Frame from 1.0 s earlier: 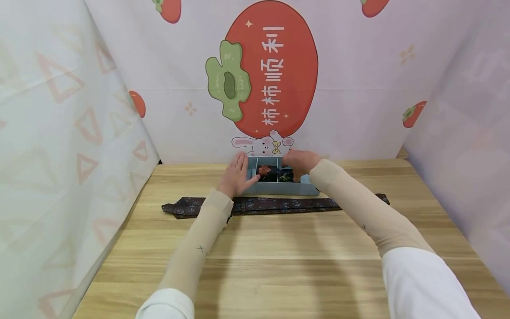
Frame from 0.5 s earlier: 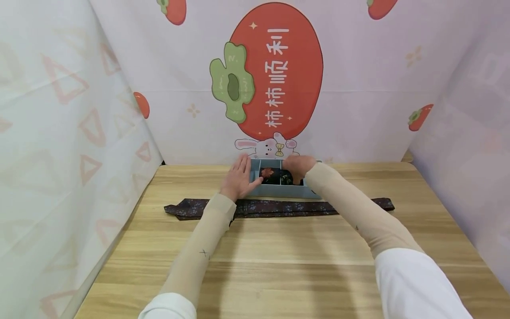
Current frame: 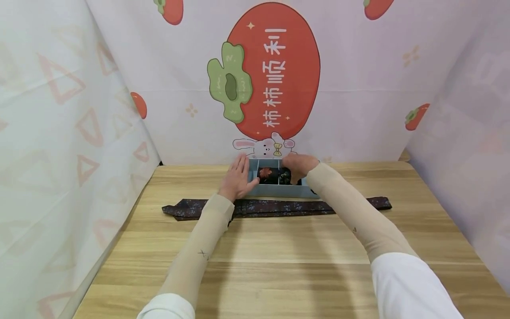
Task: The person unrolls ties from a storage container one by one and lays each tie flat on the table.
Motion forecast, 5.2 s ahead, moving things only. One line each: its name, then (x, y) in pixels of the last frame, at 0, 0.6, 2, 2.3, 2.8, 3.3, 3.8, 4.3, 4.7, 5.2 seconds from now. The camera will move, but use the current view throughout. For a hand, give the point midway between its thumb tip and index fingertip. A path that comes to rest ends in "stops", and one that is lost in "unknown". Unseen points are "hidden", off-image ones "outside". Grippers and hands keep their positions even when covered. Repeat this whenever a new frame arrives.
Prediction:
navy tie with blue and yellow pattern: (284, 176) (289, 167) (294, 204) (297, 224) (300, 236) (300, 238) stops
right hand: (288, 179) (289, 165) (304, 204) (307, 224) (315, 236) (315, 240) (319, 226) (317, 228) (314, 227) (323, 227)

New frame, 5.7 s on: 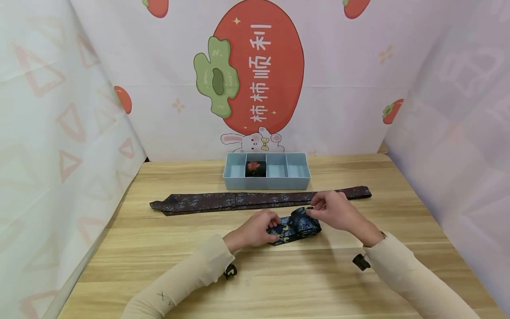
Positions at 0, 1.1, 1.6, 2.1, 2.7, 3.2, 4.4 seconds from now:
navy tie with blue and yellow pattern: (292, 228) (280, 232) (286, 230) (290, 229) (288, 230) (282, 230) (286, 228)
left hand: (281, 233) (269, 234) (269, 235) (266, 234) (262, 235) (259, 234) (254, 234)
right hand: (309, 212) (290, 225) (307, 222) (326, 223) (315, 218) (305, 224) (326, 220)

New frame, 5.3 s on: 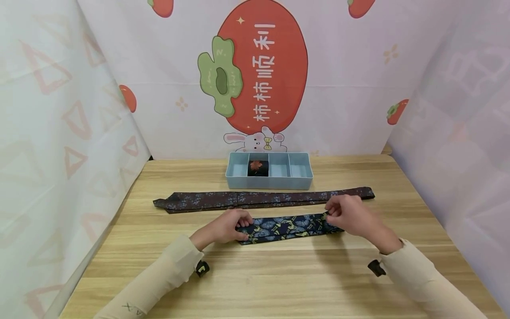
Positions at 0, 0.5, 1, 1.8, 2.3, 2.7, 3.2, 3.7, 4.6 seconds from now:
navy tie with blue and yellow pattern: (286, 228) (281, 228) (284, 228) (288, 227) (285, 227) (281, 228) (282, 228) (283, 227) (273, 229)
left hand: (251, 233) (244, 233) (241, 234) (237, 233) (237, 233) (233, 234) (230, 234) (223, 234) (215, 235)
right hand: (328, 217) (320, 221) (331, 218) (353, 214) (337, 217) (336, 219) (342, 216) (356, 213) (342, 217)

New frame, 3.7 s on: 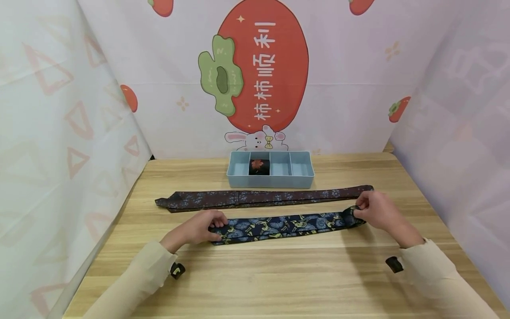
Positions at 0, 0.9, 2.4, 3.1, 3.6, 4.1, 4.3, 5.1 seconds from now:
navy tie with blue and yellow pattern: (284, 226) (274, 227) stops
left hand: (224, 233) (216, 234) (205, 235) (198, 234) (194, 233) stops
right hand: (358, 212) (343, 216) (360, 211) (354, 215) (367, 211) (370, 211) (361, 211) (374, 209)

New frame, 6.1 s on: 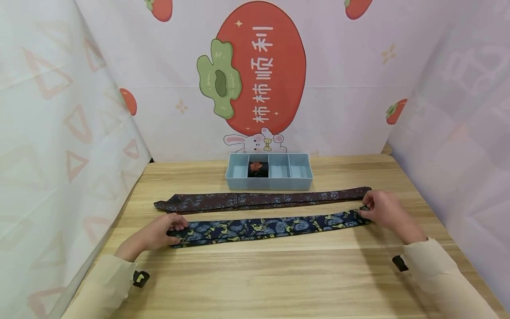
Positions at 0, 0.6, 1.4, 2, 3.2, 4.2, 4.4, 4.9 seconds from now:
left hand: (183, 237) (177, 236) (177, 231) (209, 180) (238, 161) stops
right hand: (365, 212) (383, 208) (381, 203) (322, 173) (260, 169) (258, 172) stops

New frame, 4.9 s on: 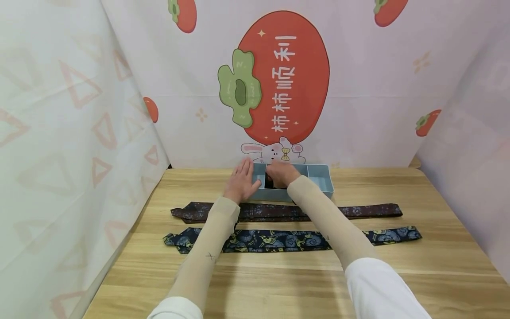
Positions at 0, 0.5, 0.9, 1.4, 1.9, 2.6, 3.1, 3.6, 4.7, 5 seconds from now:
black tie with orange flowers: (272, 180) (276, 171) (280, 167) (293, 212) (290, 264) (287, 277) (292, 276) stops
left hand: (256, 171) (257, 171) (256, 171) (256, 171) (256, 171) (256, 170) (258, 170) (274, 243) (285, 281) (285, 282)
right hand: (273, 182) (273, 167) (279, 161) (298, 206) (306, 256) (301, 269) (313, 272) (322, 268) (301, 276) (306, 273)

